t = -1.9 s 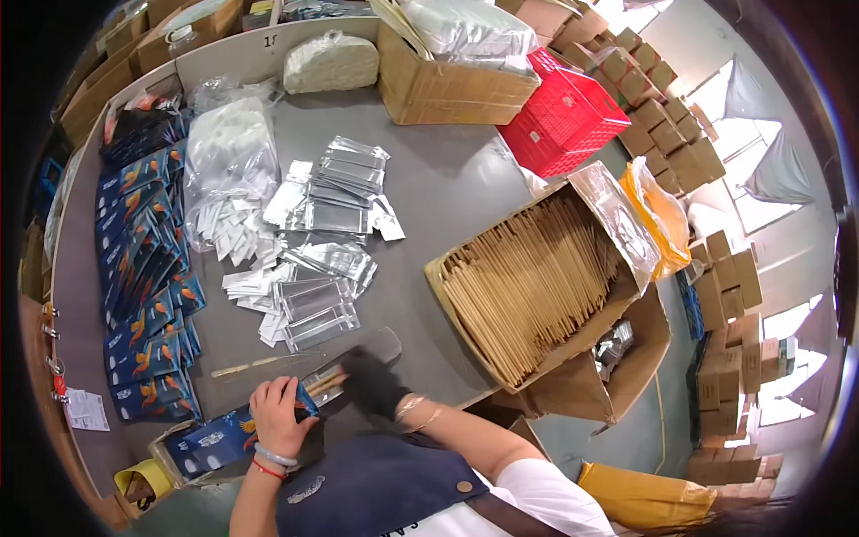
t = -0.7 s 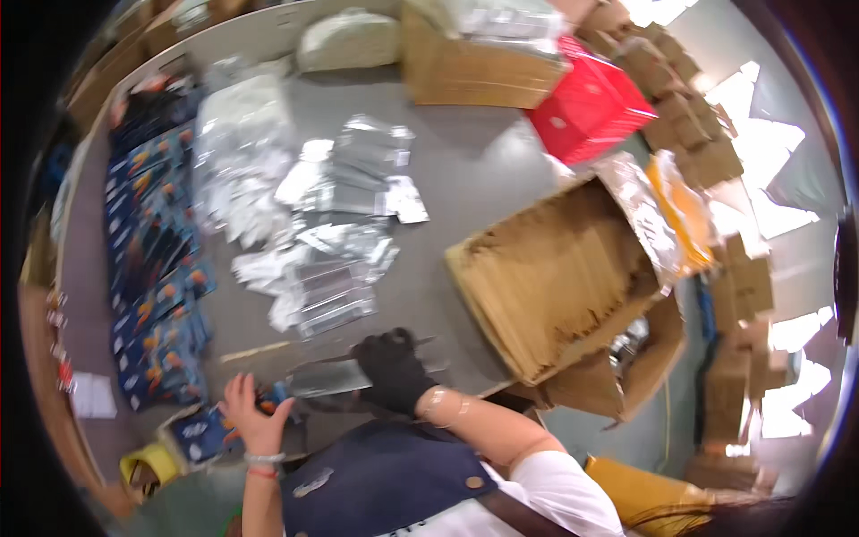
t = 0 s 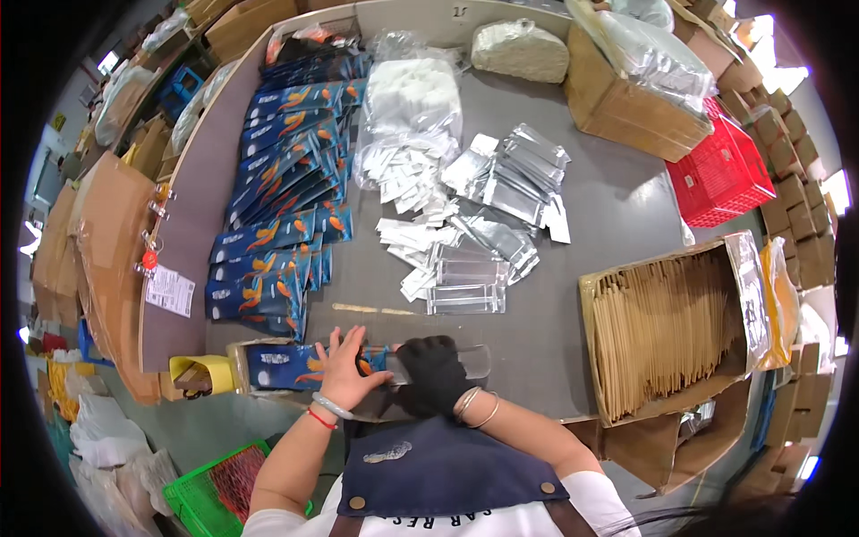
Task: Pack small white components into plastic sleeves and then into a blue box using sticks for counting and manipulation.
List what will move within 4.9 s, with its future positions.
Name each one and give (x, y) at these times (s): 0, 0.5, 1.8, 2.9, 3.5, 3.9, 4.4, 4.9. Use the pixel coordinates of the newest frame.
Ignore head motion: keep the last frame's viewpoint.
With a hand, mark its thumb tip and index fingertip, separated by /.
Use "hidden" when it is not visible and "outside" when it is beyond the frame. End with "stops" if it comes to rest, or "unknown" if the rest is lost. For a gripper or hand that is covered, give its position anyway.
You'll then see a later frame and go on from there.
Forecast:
long metal scoop: (423, 364) (491, 369) stops
small white sachet: hidden (373, 240) (343, 246) (341, 240) (321, 292) (340, 287) (374, 316) (398, 339)
wooden stick: hidden (625, 388) (609, 395) (564, 494) hidden hidden hidden hidden
left hand: (389, 374)/(361, 327) (387, 283)/(394, 248) (332, 261)/(333, 244) (329, 251)/(331, 252) (312, 302)/(315, 303) (330, 302)/(333, 301) (364, 326)/(367, 319) (386, 347)/(385, 341)
right hand: (397, 394)/(400, 350) (623, 396)/(631, 393) (605, 404)/(608, 405) (593, 498)/(605, 493) (653, 308)/(684, 295) (604, 332)/(641, 315) (673, 368)/(681, 362) (629, 358)/(636, 356)

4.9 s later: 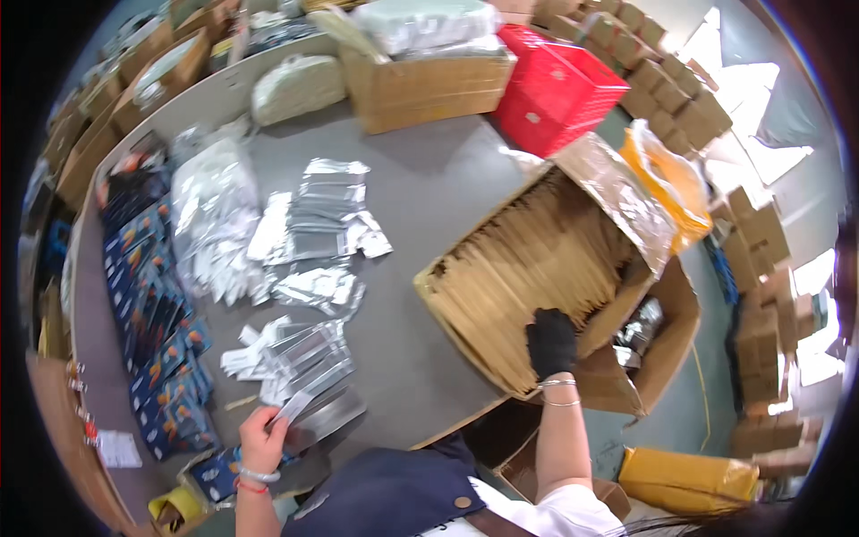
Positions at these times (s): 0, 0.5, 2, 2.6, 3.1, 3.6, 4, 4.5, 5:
long metal scoop: (317, 424) (317, 424) (317, 424) (321, 412) (327, 421) (297, 435) (319, 425) stops
blue printed pouch: (231, 469) (231, 469) (241, 460) (172, 416) (181, 441) stops
small white sachet: (290, 409) (294, 360) hidden hidden hidden hidden hidden hidden hidden
small white sachet: hidden hidden hidden hidden hidden hidden (256, 350) (310, 348) (328, 421)
clear plastic sleeve: hidden hidden hidden (314, 344) (314, 344) (314, 344) (314, 344) (318, 340) (334, 417)
left hand: (282, 421)/(281, 416) (305, 367)/(297, 357) (315, 446)/(302, 411) (255, 431)/(236, 412) (305, 437)/(260, 417) (279, 401)/(254, 377) (252, 361)/(244, 355) (307, 360)/(296, 347) (314, 438)/(298, 421)
right hand: (528, 325)/(535, 318) (536, 327)/(539, 316) (324, 435)/(313, 403) (364, 421)/(357, 383) (367, 431)/(352, 396) (335, 438)/(319, 406) (551, 314)/(562, 300) (547, 314)/(553, 307) (567, 310)/(569, 301)

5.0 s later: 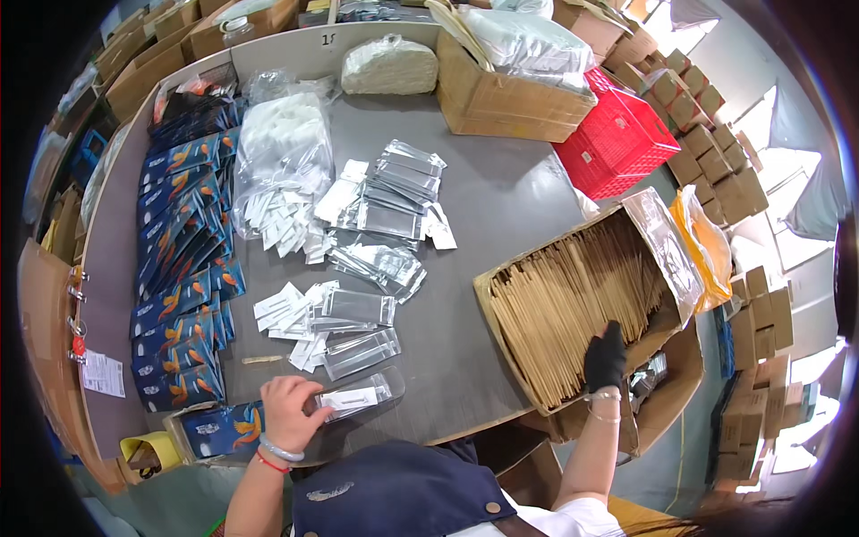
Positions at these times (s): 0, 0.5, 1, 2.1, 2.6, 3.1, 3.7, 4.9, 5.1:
long metal scoop: (362, 396) (362, 396) (362, 396) (345, 412) (386, 396) (343, 401) stops
blue printed pouch: (242, 427) (238, 426) (254, 420) (181, 391) stops
blue printed pouch: hidden hidden hidden (203, 433) (203, 433) (203, 433) (203, 433) (238, 427) (239, 428)
small white sachet: hidden hidden hidden hidden hidden (284, 308) (358, 309) (354, 399) (343, 395)
clear plastic sleeve: (357, 307) (357, 307) (357, 307) (357, 307) (357, 307) (357, 307) (367, 309) (355, 398) (354, 398)
wooden chopsticks: (591, 303) (373, 389) hidden hidden hidden hidden hidden hidden hidden
wooden chopsticks: hidden hidden hidden hidden hidden hidden (573, 301) (385, 380) (356, 393)
left hand: (329, 414)/(318, 394) (321, 433)/(303, 395) (339, 419)/(334, 379) (314, 412)/(273, 379) (322, 411)/(275, 376) (282, 314)/(271, 292) (351, 313)/(352, 297) (330, 421)/(318, 393) (328, 436)/(311, 397)
right hand: (595, 338)/(598, 331) (422, 384)/(409, 375) (354, 403)/(352, 387) (347, 431)/(343, 394) (381, 418)/(379, 379) (421, 366)/(424, 336) (574, 339)/(584, 332) (448, 375)/(436, 361) (403, 389)/(395, 378)

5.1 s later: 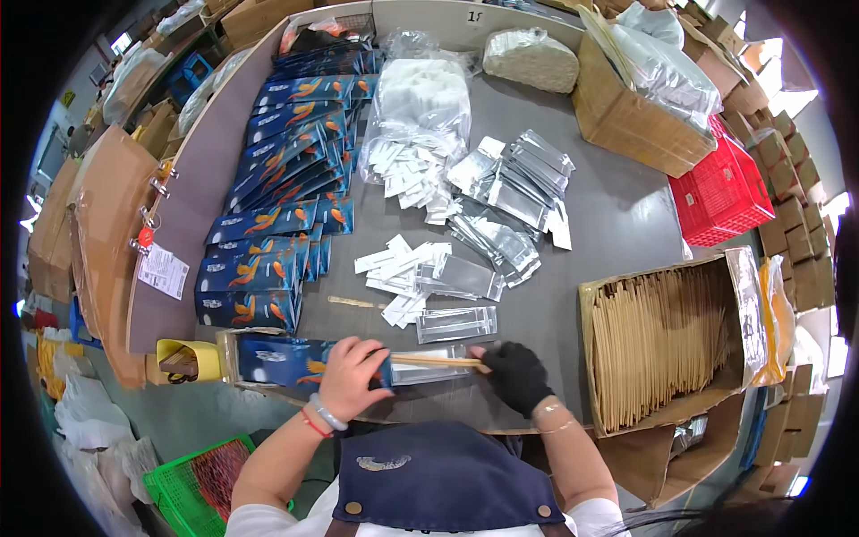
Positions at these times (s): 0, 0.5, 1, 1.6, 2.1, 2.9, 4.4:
long metal scoop: (436, 365) (436, 365) (464, 355) (422, 367) (416, 367) (416, 367) (475, 354)
blue printed pouch: (306, 362) (319, 359) (250, 259) (250, 259) (250, 259) (250, 259) hidden
blue printed pouch: hidden hidden (296, 357) (296, 357) (296, 357) (296, 357) (251, 262)
small white sachet: hidden hidden hidden hidden (413, 258) (462, 284) hidden
left hand: (390, 395)/(390, 353) (406, 378)/(423, 349) (365, 348)/(346, 307) (387, 367)/(353, 319) (393, 276)/(390, 270) (445, 303)/(446, 289) (352, 340)/(341, 306)
right hand: (479, 370)/(475, 358) (428, 379)/(436, 345) (470, 382)/(483, 346) (412, 392)/(421, 354) (601, 357)/(618, 345) (658, 368)/(665, 364) (469, 377)/(485, 339)

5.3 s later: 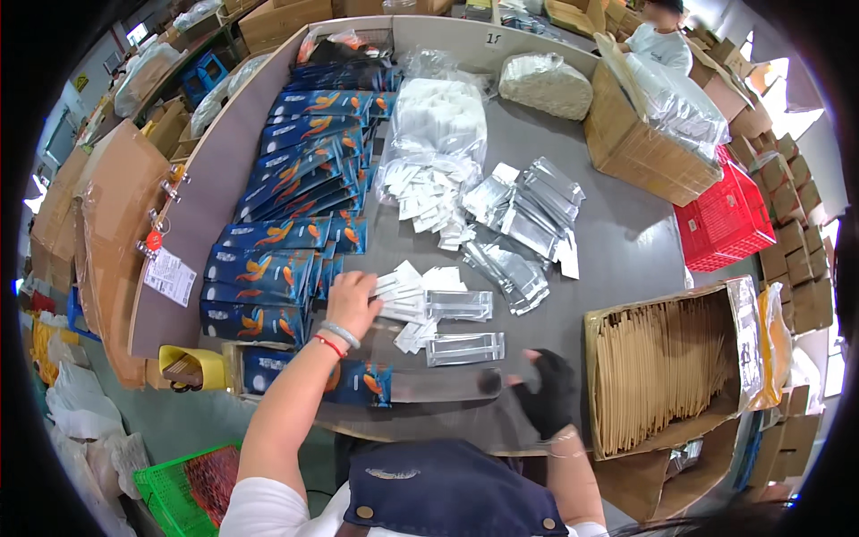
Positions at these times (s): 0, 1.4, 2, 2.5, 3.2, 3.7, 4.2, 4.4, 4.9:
long metal scoop: (423, 385) (423, 385) (444, 381) (475, 383) (415, 385) (446, 387) stops
blue printed pouch: (329, 379) (315, 376) (331, 380) (254, 318) stops
small white sachet: (391, 287) (424, 387) hidden hidden hidden hidden hidden hidden hidden
small white sachet: hidden hidden hidden hidden hidden (429, 303) (457, 345) (442, 369) (428, 389)
clear plastic sleeve: (459, 306) (431, 388) hidden hidden hidden hidden hidden hidden hidden
clear plastic sleeve: (466, 349) (466, 349) (466, 349) (466, 349) (466, 349) (466, 349) (472, 346) (457, 379) (438, 389)
wooden chopsticks: hidden hidden hidden hidden hidden hidden (664, 374) (608, 356) (436, 383)
left hand: (380, 305)/(373, 285) (395, 413)/(400, 370) (410, 399)/(429, 377) (390, 384)/(364, 341) (396, 350)/(384, 314) (415, 317)/(414, 314) (447, 357)/(443, 343) (434, 381)/(432, 366) (406, 412)/(411, 373)
right hand: (512, 383)/(529, 357) (484, 393)/(478, 381) (445, 402)/(455, 368) (471, 406)/(484, 372) (442, 401)/(449, 366) (647, 403)/(657, 399) (666, 400)/(667, 400) (627, 394)/(627, 388) (475, 390)/(470, 379)

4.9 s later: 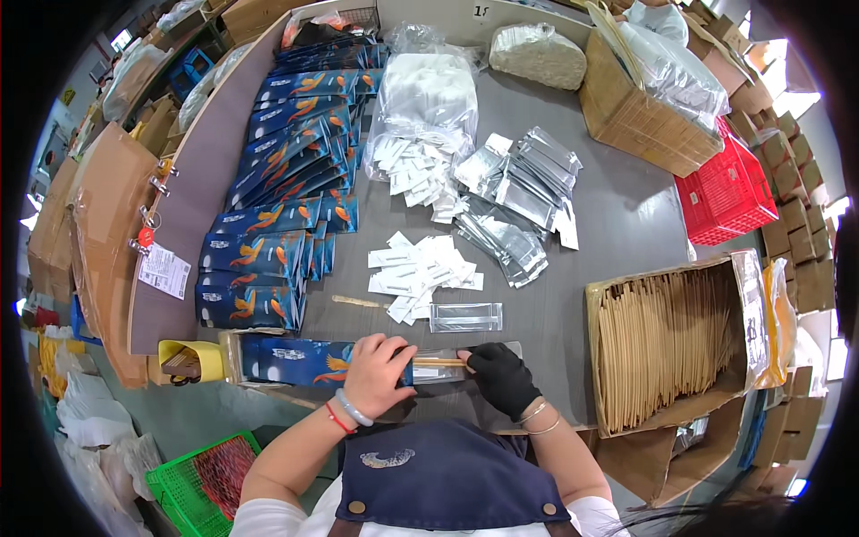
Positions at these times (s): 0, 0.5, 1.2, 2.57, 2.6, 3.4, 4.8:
long metal scoop: (447, 367) (447, 357) (475, 367) (443, 365) (443, 365) (443, 365) (474, 368)
blue printed pouch: (319, 362) (328, 361) (252, 257) (252, 257) (252, 257) (252, 257) hidden
blue printed pouch: hidden hidden (307, 359) (307, 359) (307, 359) (308, 360) (244, 299)
small white sachet: hidden hidden hidden (469, 324) (470, 325) (437, 367) hidden
clear plastic sleeve: (466, 317) (466, 317) (466, 317) (473, 328) (475, 327) (442, 366) hidden
wooden chopsticks: hidden hidden hidden (657, 336) (657, 337) (471, 365) hidden
left hand: (405, 392)/(409, 352) (413, 387)/(435, 351) (392, 368)/(359, 324) (453, 332)/(456, 314) (455, 332)/(457, 316) (382, 395)/(383, 353) (395, 369)/(361, 323)
right hand: (475, 367)/(469, 357) (450, 375)/(464, 347) (471, 387)/(486, 351) (652, 374)/(658, 371) (652, 374)/(659, 370) (527, 373)/(521, 358) (465, 390)/(475, 354)

